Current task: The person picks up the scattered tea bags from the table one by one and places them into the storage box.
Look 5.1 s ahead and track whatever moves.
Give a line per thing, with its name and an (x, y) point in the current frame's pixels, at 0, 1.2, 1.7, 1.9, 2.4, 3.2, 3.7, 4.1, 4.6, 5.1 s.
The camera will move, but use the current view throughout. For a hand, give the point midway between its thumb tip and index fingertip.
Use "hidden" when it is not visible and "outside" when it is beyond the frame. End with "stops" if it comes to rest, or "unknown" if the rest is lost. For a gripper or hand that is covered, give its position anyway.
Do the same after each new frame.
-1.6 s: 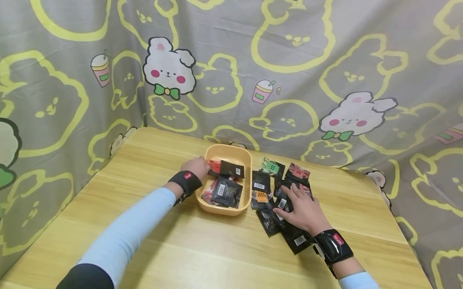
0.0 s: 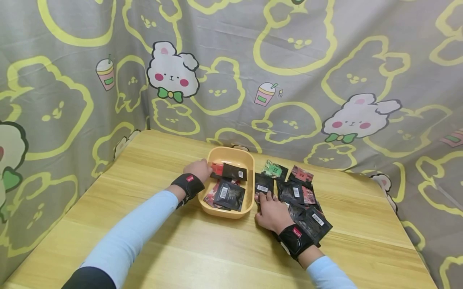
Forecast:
orange-label tea bag: (258, 206) (261, 196) (251, 182) (242, 178) (229, 195) stops
black tea bag: (264, 184) (264, 184) (264, 184) (264, 184) (264, 184) (264, 184) (261, 181) (260, 182) (259, 179) (264, 166)
right hand: (265, 203) (273, 200) (266, 188) (255, 183) (252, 182) (267, 181) (264, 182) (262, 184) (266, 182) (274, 169)

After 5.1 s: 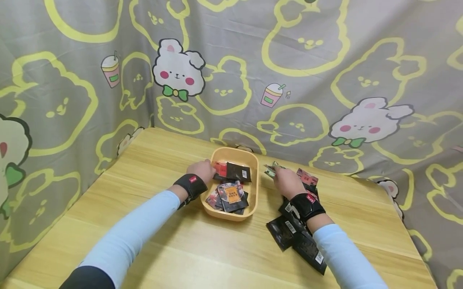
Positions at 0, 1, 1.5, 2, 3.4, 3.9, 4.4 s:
black tea bag: (269, 169) (239, 172) stops
green tea bag: (273, 171) (273, 171) (273, 171) (275, 169) (271, 172) (266, 158) (247, 161)
right hand: (279, 172) (245, 169) (277, 168) (279, 170) (278, 172) (273, 160) (255, 162)

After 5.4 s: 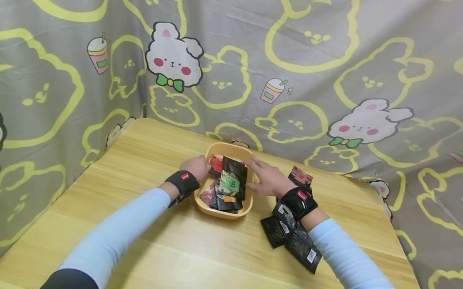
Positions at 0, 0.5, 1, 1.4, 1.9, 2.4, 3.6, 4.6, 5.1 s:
red and black tea bag: (301, 177) (298, 176) (297, 175) (296, 175) (294, 176) (295, 176) (243, 153) (225, 167) (225, 167)
right hand: (249, 173) (291, 165) (300, 169) (300, 175) (299, 182) (306, 179) (254, 155) (250, 167) (291, 184)

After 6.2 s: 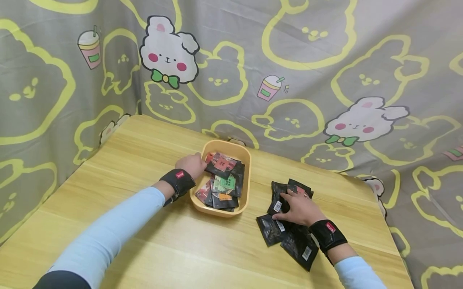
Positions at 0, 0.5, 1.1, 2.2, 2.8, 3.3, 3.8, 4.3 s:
black tea bag: (279, 207) (277, 204) (279, 197) (273, 171) (240, 163) (228, 173) (231, 178) (231, 178)
right hand: (282, 205) (280, 204) (283, 203) (283, 173) (252, 163) (232, 172) (256, 169) (280, 183)

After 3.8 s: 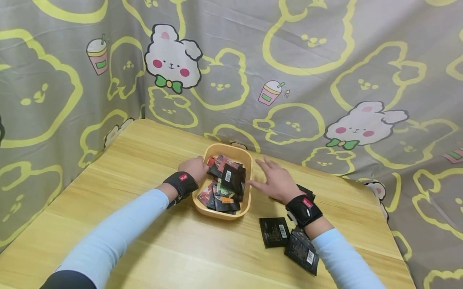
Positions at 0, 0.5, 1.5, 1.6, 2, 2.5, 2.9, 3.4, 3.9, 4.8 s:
black tea bag: (280, 190) (280, 190) (280, 188) (280, 186) (272, 169) (238, 159) (228, 169) stops
red and black tea bag: (307, 193) (307, 193) (307, 193) (307, 193) (307, 193) (307, 193) (307, 193) (301, 194) (297, 194) (294, 192)
right hand: (258, 171) (282, 186) (286, 190) (287, 187) (279, 172) (245, 160) (238, 169) (285, 176) (301, 194) (300, 194)

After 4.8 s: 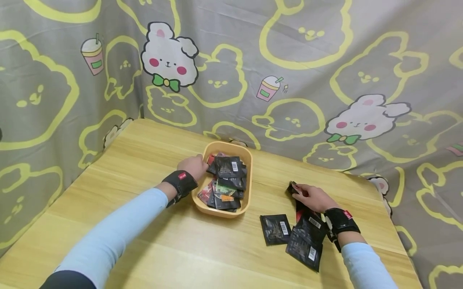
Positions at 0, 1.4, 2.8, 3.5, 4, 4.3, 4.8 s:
red and black tea bag: (294, 189) (222, 166) (220, 174) stops
black tea bag: hidden (297, 195) (295, 194) (288, 173) (248, 173) (229, 173) (216, 196)
right hand: (301, 191) (229, 165) (301, 196) (298, 179) (258, 174) (236, 174) (245, 183)

